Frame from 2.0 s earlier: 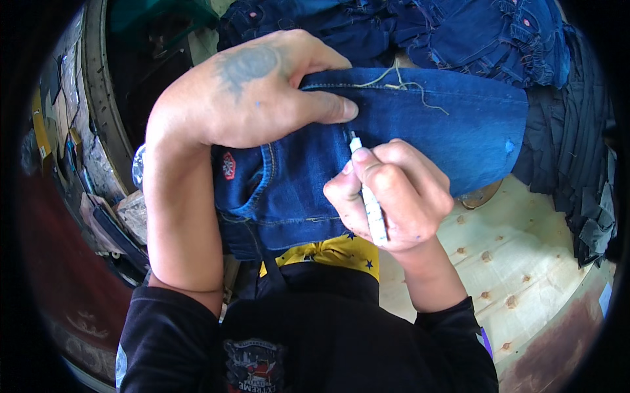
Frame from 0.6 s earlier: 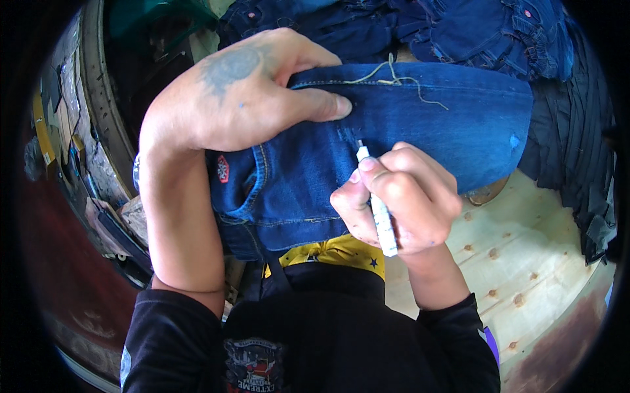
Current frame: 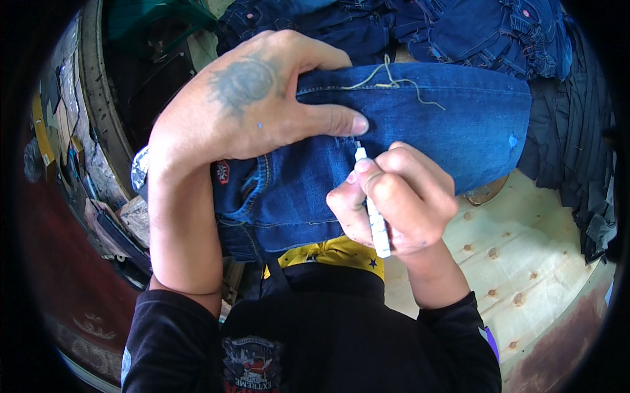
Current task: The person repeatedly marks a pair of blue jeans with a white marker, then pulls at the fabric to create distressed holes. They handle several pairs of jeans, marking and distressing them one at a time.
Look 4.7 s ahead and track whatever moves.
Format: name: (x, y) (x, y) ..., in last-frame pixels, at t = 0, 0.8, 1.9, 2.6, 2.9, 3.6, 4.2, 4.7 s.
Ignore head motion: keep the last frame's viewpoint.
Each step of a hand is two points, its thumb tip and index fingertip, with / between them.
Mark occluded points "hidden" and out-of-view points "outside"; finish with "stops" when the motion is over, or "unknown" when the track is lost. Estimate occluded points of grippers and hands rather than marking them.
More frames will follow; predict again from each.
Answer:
white marker-like blade tool: (373, 202) (380, 198) (370, 203) (351, 155) (356, 152) (360, 162) (361, 164) (364, 158)
blue jeans: (340, 155) (342, 155) (329, 159) (316, 134) (316, 130) (323, 133) (325, 133) (330, 126)
left hand: (345, 123)/(324, 70) (345, 117)/(326, 64) (337, 128)/(301, 64) (320, 69)/(318, 49) (322, 67)/(314, 45) (328, 70)/(310, 47) (324, 68)/(306, 47) (323, 70)/(307, 51)
right hand: (364, 169)/(375, 184) (361, 164)/(365, 161) (354, 175)/(358, 170) (341, 139)/(331, 117) (344, 126)/(341, 115) (345, 132)/(343, 121) (345, 133)/(343, 123) (352, 130)/(353, 125)

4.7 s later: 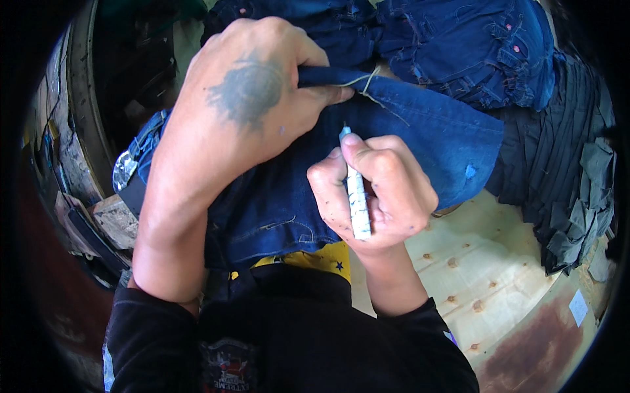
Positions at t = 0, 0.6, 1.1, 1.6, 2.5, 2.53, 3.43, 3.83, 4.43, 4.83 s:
white marker-like blade tool: (355, 185) (359, 188) (369, 190) (369, 197) (420, 187) (419, 189) (443, 238) (398, 315) (385, 308) (416, 295)
blue jeans: (323, 147) (323, 149) (323, 149) (323, 149) (328, 142) (328, 145) (344, 125) (344, 127) (346, 130) (351, 118)
left hand: (324, 92)/(311, 70) (324, 91)/(309, 70) (332, 94)/(315, 73) (325, 95)/(307, 77) (283, 218)/(260, 171) (299, 217)/(279, 178) (305, 240)/(327, 190) (298, 261)/(320, 226) (288, 268)/(313, 230) (341, 260)/(356, 220)
right hand: (346, 156)/(350, 154) (346, 158)/(352, 155) (354, 154)/(365, 149) (351, 161)/(361, 159) (415, 172)/(405, 171) (420, 171)/(406, 171) (431, 236)/(433, 228) (375, 310)/(389, 313) (368, 312)/(384, 300) (399, 297)/(412, 279)

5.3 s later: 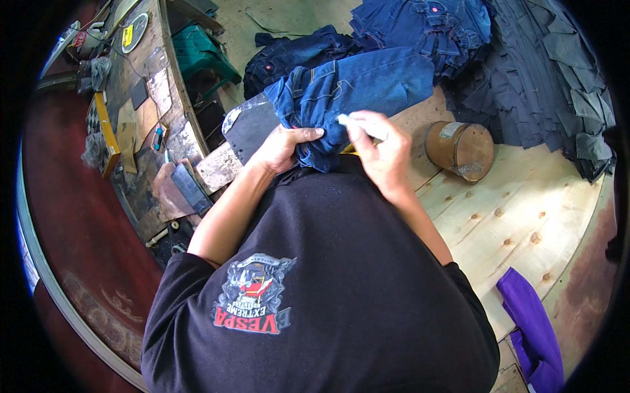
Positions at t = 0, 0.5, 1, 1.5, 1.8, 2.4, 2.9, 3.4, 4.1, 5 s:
white marker-like blade tool: (363, 126) (375, 119) (371, 118) (443, 58) (473, 60) outside (448, 36) (466, 18) (404, 92) (390, 89)
blue jeans: (340, 100) (340, 99) (338, 101) (324, 113) (353, 92) (364, 14) (437, 4) stops
blue jeans: (295, 52) (295, 52) (295, 52) (295, 52) (295, 52) (295, 52) (295, 52) (295, 52) (341, 70) (335, 104)
left hand: (322, 131)/(327, 113) (319, 133)/(325, 114) (315, 137)/(322, 121) (281, 162)/(279, 150) (362, 122)/(361, 116) outside/(304, 1) (273, 97)/(256, 89) (391, 58)/(386, 54) (360, 72)/(352, 62) (289, 134)/(281, 123)
right hand: (349, 123)/(351, 118) (361, 117)/(362, 110) (359, 119)/(358, 114) (428, 64)/(430, 53) (466, 62)/(467, 63) outside (438, 43)/(439, 39) (455, 27)/(458, 20) (401, 121)/(401, 99) (374, 97)/(379, 76)

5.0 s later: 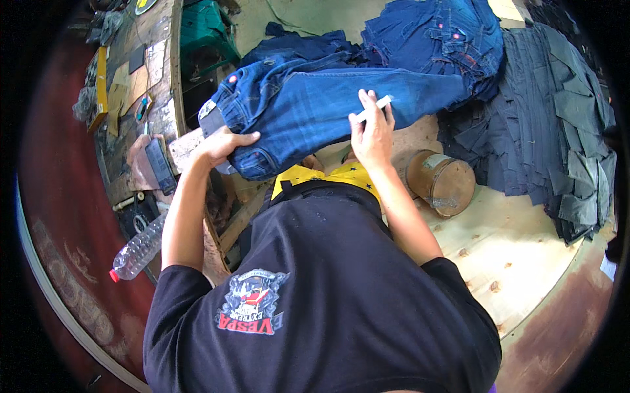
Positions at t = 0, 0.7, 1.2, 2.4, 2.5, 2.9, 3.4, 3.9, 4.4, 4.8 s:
white marker-like blade tool: (373, 109) (362, 119) (305, 115) (297, 106) (298, 107) (302, 116) (303, 116) (303, 115) (305, 121) (309, 119)
blue jeans: (325, 110) (325, 128) (319, 133) (321, 149) (317, 149) (319, 150) (319, 152) (319, 153) (317, 155) (318, 162)
left hand: (261, 133)/(258, 119) (312, 88)/(293, 78) (294, 72)/(294, 65) (291, 68)/(288, 67) stops
right hand: (355, 114)/(366, 94) (352, 111)/(357, 108) (302, 109)/(301, 104) (294, 98)/(291, 96) (295, 101)/(293, 98) (297, 110)/(295, 103) (296, 111)/(297, 109) (299, 109)/(299, 106) (299, 113)/(299, 111) (302, 114)/(304, 112)

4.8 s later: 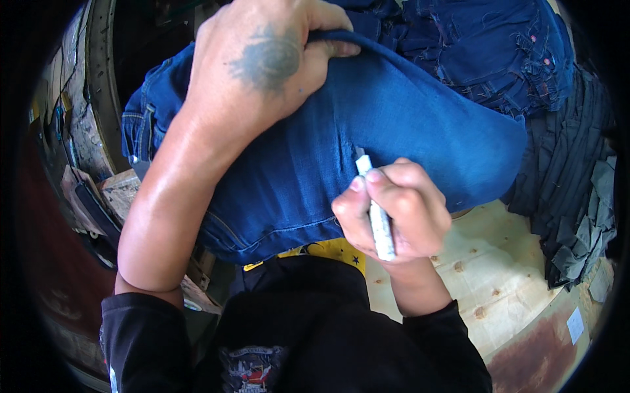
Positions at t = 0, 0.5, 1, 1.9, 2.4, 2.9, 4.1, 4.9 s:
white marker-like blade tool: (377, 208) (448, 198) (361, 171) (433, 171) (431, 187) (433, 191) (444, 192) (440, 196)
blue jeans: (325, 152) (343, 180) (333, 161) (360, 173) (360, 171) (366, 168) (363, 177) (372, 166)
left hand: (340, 48)/(338, 27) (348, 112)/(358, 87) (292, 168)/(289, 164) (346, 208)/(350, 212) (339, 199)/(339, 213) (353, 205)/(356, 216) (325, 231)/(329, 232) (326, 218)/(333, 223)
right hand: (358, 179)/(369, 188) (444, 168)/(434, 158) (360, 163)/(361, 157) (387, 173)/(400, 194) (394, 186)/(401, 201) (392, 195)/(404, 205) (397, 196)/(407, 205) (394, 202)/(406, 208)

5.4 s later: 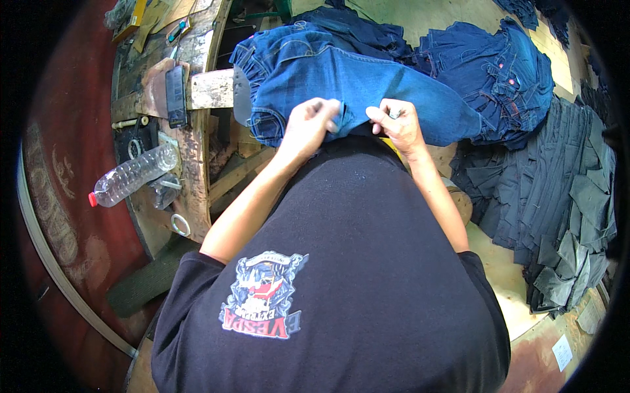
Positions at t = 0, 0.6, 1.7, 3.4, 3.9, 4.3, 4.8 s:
white marker-like blade tool: (396, 113) (396, 114) (480, 139) (393, 143) (397, 96) (391, 122) (403, 102)
blue jeans: (352, 88) (352, 88) (363, 98) (351, 106) (357, 101) stops
left hand: (333, 105)/(333, 115) (332, 101)/(327, 115) (270, 30)/(284, 38) (398, 91)/(395, 75) (405, 66)/(399, 62) (407, 68)/(398, 66) (408, 70)/(400, 65)
right hand: (367, 110)/(375, 125) (369, 111)/(375, 125) (478, 130)/(480, 130) (386, 129)/(394, 128) (394, 88)/(397, 85) (387, 112)/(392, 105) (399, 92)/(405, 83)

